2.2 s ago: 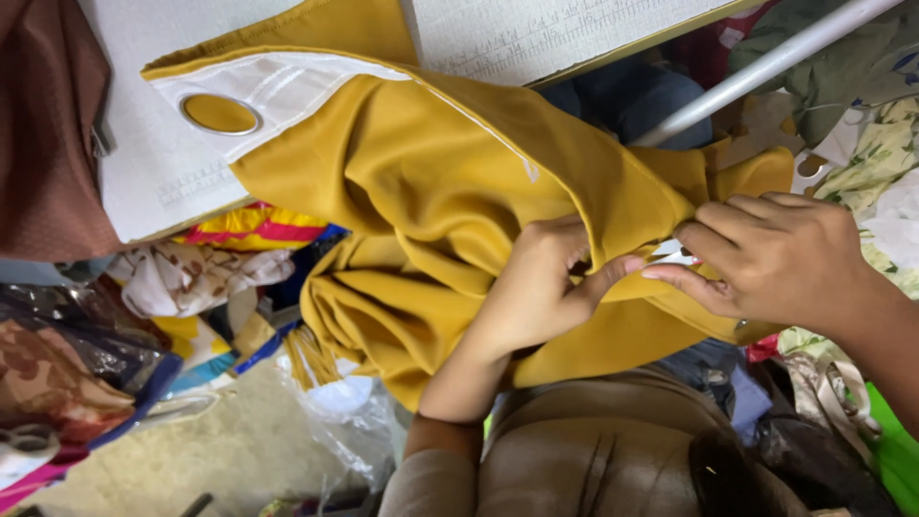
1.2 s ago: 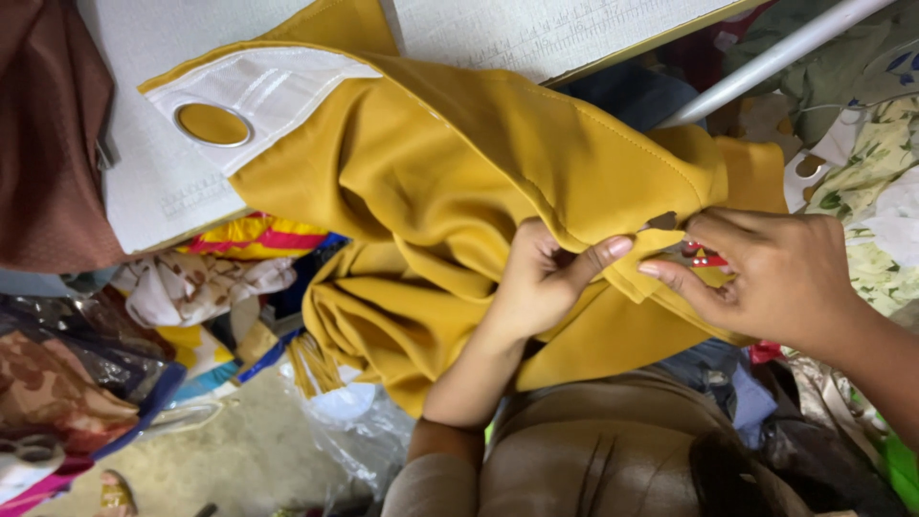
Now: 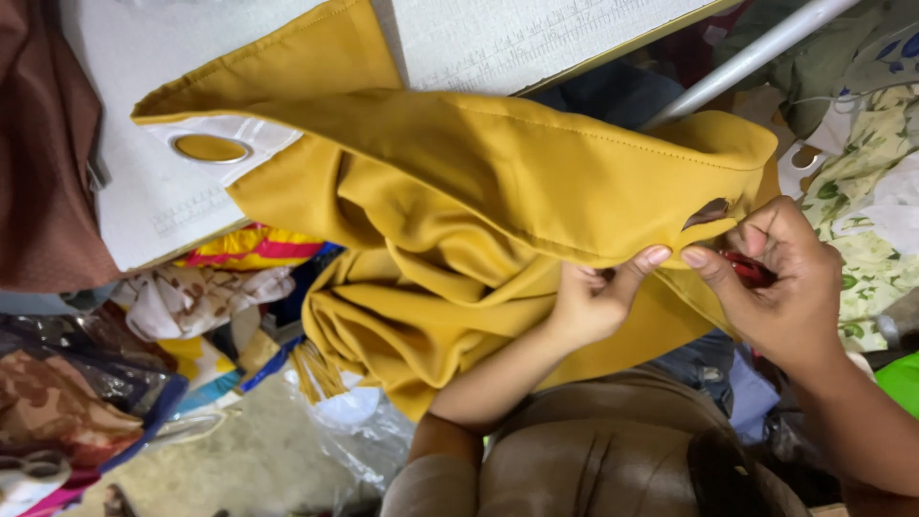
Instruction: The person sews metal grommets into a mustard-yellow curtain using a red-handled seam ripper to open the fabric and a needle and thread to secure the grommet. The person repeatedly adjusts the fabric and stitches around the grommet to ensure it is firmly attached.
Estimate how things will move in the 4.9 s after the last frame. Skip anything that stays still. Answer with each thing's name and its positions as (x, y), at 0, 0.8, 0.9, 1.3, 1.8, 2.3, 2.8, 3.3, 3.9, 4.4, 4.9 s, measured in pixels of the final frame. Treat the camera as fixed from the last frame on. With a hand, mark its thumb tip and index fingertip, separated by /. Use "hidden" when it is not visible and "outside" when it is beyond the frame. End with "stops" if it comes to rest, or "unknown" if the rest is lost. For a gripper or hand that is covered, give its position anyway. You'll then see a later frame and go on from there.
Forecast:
mustard-yellow curtain: (481, 223) (478, 218) (476, 219) (479, 222) (484, 226) (482, 223) (466, 212) (460, 218) (455, 215) (454, 210) (460, 217)
red-handled thread snips: (741, 267) (733, 262) (728, 259) (731, 269) (730, 261) (704, 230) (771, 230) (727, 221) (719, 234) (767, 223) (706, 219)
left hand: (662, 252)/(665, 235) (649, 238)/(650, 211) (650, 238)/(650, 213) (661, 238)/(665, 223) (684, 234)/(685, 215) (685, 215)/(698, 189) (646, 204)/(638, 202) (651, 236)/(656, 206) (648, 219)/(650, 206) (647, 187)/(623, 174) (649, 195)/(638, 186)
right hand: (695, 249)/(755, 266) (686, 252)/(741, 247) (681, 250)/(739, 250) (690, 235)/(741, 261) (704, 232)/(742, 255) (716, 220)/(723, 217) (753, 253)/(781, 176) (661, 203)/(689, 198) (661, 229)/(684, 225) (712, 236)/(742, 183) (677, 217)/(713, 211)

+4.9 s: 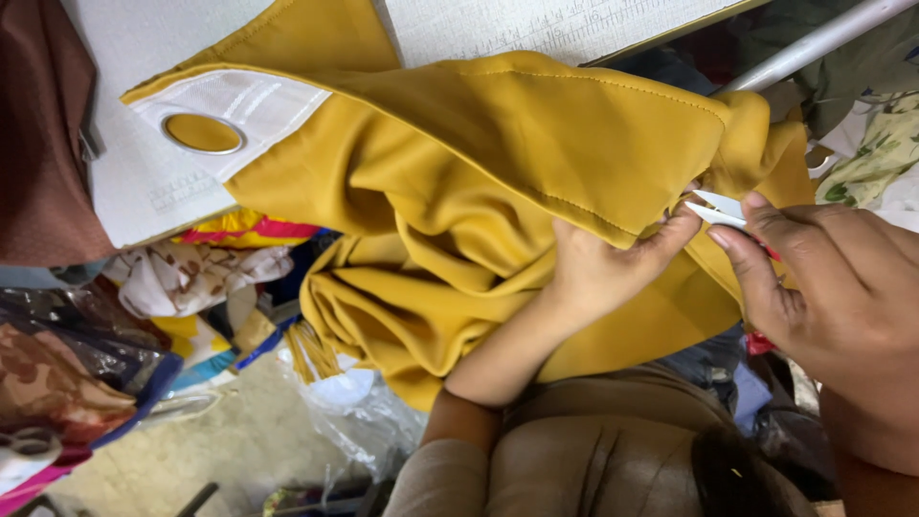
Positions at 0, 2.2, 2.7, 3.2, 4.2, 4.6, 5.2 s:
mustard-yellow curtain: (481, 208) (476, 221) (512, 214) (529, 213) (512, 208) (509, 202) (500, 202)
silver metal grommet ring: hidden hidden (735, 197) (726, 213) (670, 234) (670, 187) (640, 186)
left hand: (687, 195)/(676, 185) (582, 263)/(596, 229) (657, 218)/(661, 178) (671, 235)/(684, 191) (662, 209)/(645, 238) (666, 210)/(646, 198) (624, 183)/(607, 176)

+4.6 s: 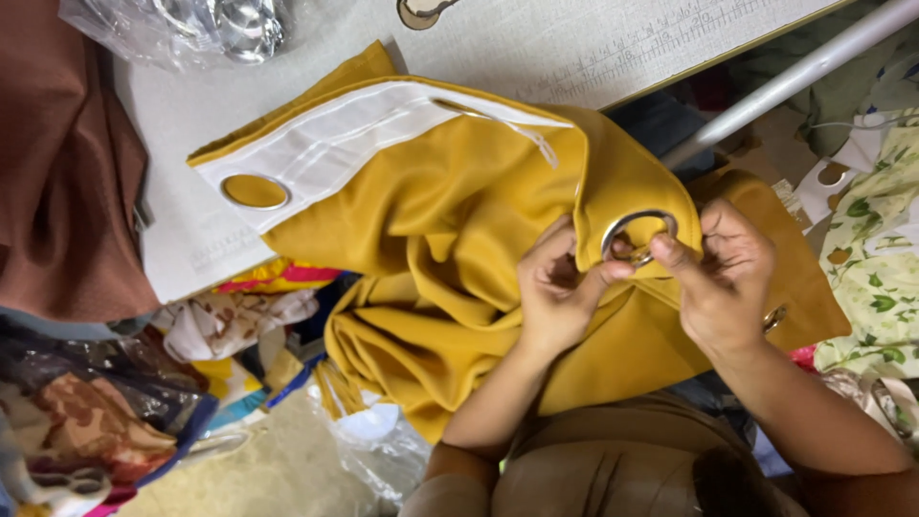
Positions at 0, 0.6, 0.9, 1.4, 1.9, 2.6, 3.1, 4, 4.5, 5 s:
mustard-yellow curtain: (495, 258) (491, 256) (494, 255) (494, 257) (491, 251) (493, 253) (493, 257) (486, 258) (466, 278) (475, 286)
silver metal grommet ring: (639, 240) (617, 236) (606, 240) (591, 263) (600, 239) (629, 234) (620, 241) (623, 233) (678, 293) (723, 325)
left hand: (632, 264)/(616, 252) (602, 234)/(586, 229) (597, 241)/(582, 243) (638, 261)/(619, 249) (553, 224)/(565, 234) (614, 262)/(609, 243) (598, 261)/(593, 247) (599, 257)/(589, 242) (665, 346)/(663, 333) (669, 336)/(666, 337)
right hand: (656, 240)/(681, 250) (620, 240)/(667, 259) (625, 249)/(638, 247) (622, 254)/(620, 254) (616, 237)/(634, 242) (643, 245)/(663, 247) (614, 261)/(632, 238) (643, 250)/(708, 224) (724, 341)/(715, 294) (783, 333)/(742, 271)

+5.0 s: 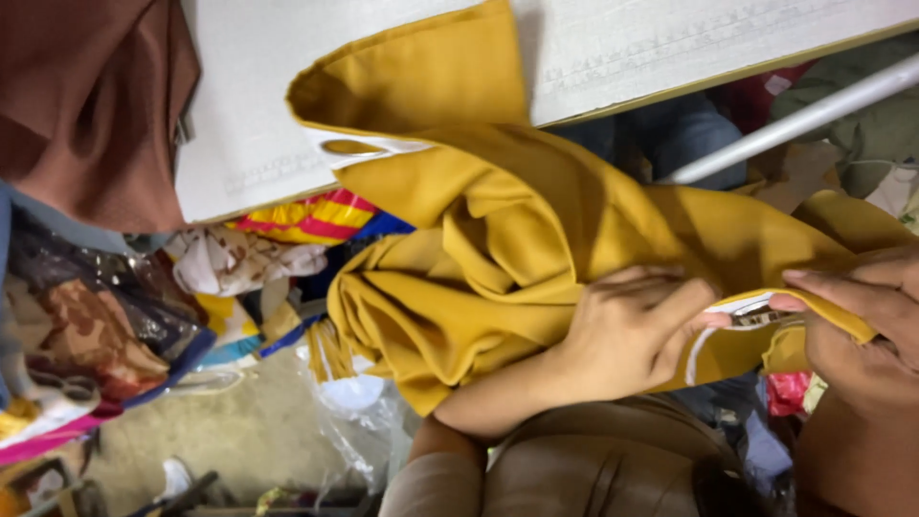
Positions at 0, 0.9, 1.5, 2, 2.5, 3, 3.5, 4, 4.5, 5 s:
mustard-yellow curtain: (510, 244) (551, 237) (546, 225) (550, 226) (552, 224) (566, 218) (570, 224) (564, 226) (565, 224) (556, 228)
red-handled thread snips: hidden hidden hidden outside (855, 217) (817, 250) (786, 253) (773, 271) (820, 280) (799, 266)
silver metal grommet ring: (757, 313) (704, 274) (674, 302) (623, 208) (719, 210) (748, 240) (731, 265) (718, 286) (756, 261) (721, 260)
left hand: (710, 306)/(705, 309) (667, 261)/(660, 255) (674, 312)/(686, 280) (580, 179)/(615, 204) (672, 206)/(718, 195) (704, 205)/(663, 256) (717, 212)/(667, 258) (728, 236)/(713, 287) (708, 230)/(691, 278) (691, 222)/(720, 252)
right hand: (808, 335)/(779, 270) (744, 257)/(749, 235) (710, 282)/(696, 273) (755, 50)/outside (814, 223)/(827, 173) (768, 243)/(824, 243) (763, 253)/(801, 256) (739, 271)/(771, 276) (782, 265)/(820, 284) (777, 269)/(798, 265)

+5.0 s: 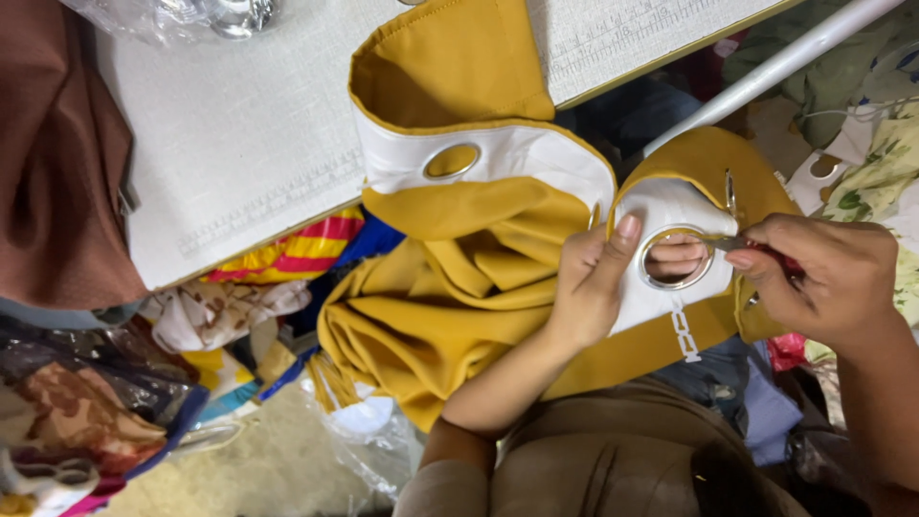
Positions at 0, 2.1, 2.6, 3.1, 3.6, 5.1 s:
mustard-yellow curtain: (510, 247) (550, 301) (533, 257) (569, 257) (546, 281) (540, 280)
red-handled thread snips: (754, 248) hidden hidden hidden hidden (770, 268)
left hand: (639, 224)/(674, 247) (486, 245)/(461, 220) (237, 256)/(237, 276) (407, 276)/(458, 225) (520, 354)/(496, 325) (595, 230)/(586, 216)

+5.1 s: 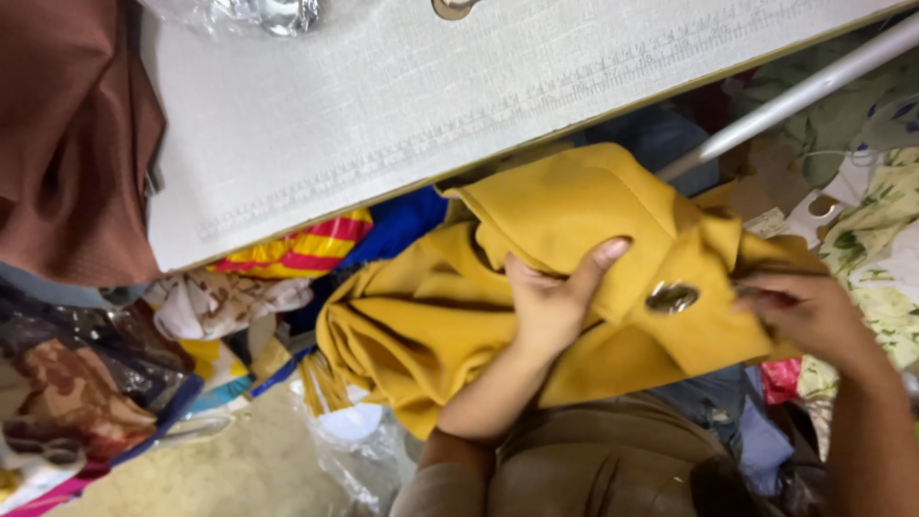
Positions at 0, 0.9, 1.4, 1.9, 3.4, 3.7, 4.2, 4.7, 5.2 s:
mustard-yellow curtain: (553, 287) (542, 282) (549, 282) (549, 279) (544, 273) (544, 274) (539, 273) stops
red-handled thread snips: (768, 297) (670, 279) (736, 264) (731, 307) (714, 266) (749, 280) (754, 281) (753, 282) (754, 288)
left hand: (610, 243)/(601, 229) (406, 199)/(367, 203) (477, 209)/(446, 202) (686, 270)/(671, 288) (683, 259)/(689, 259) (681, 274)/(666, 291) (677, 273)/(668, 281) (675, 278)/(674, 274) (669, 285)/(674, 286)
right hand: (737, 316)/(734, 301) (693, 245)/(675, 259) (719, 268)/(709, 278) (702, 285)/(725, 280) (731, 261)/(692, 268) (707, 265)/(704, 284) (714, 265)/(705, 273) (713, 271)/(707, 281) (704, 285)/(707, 277)

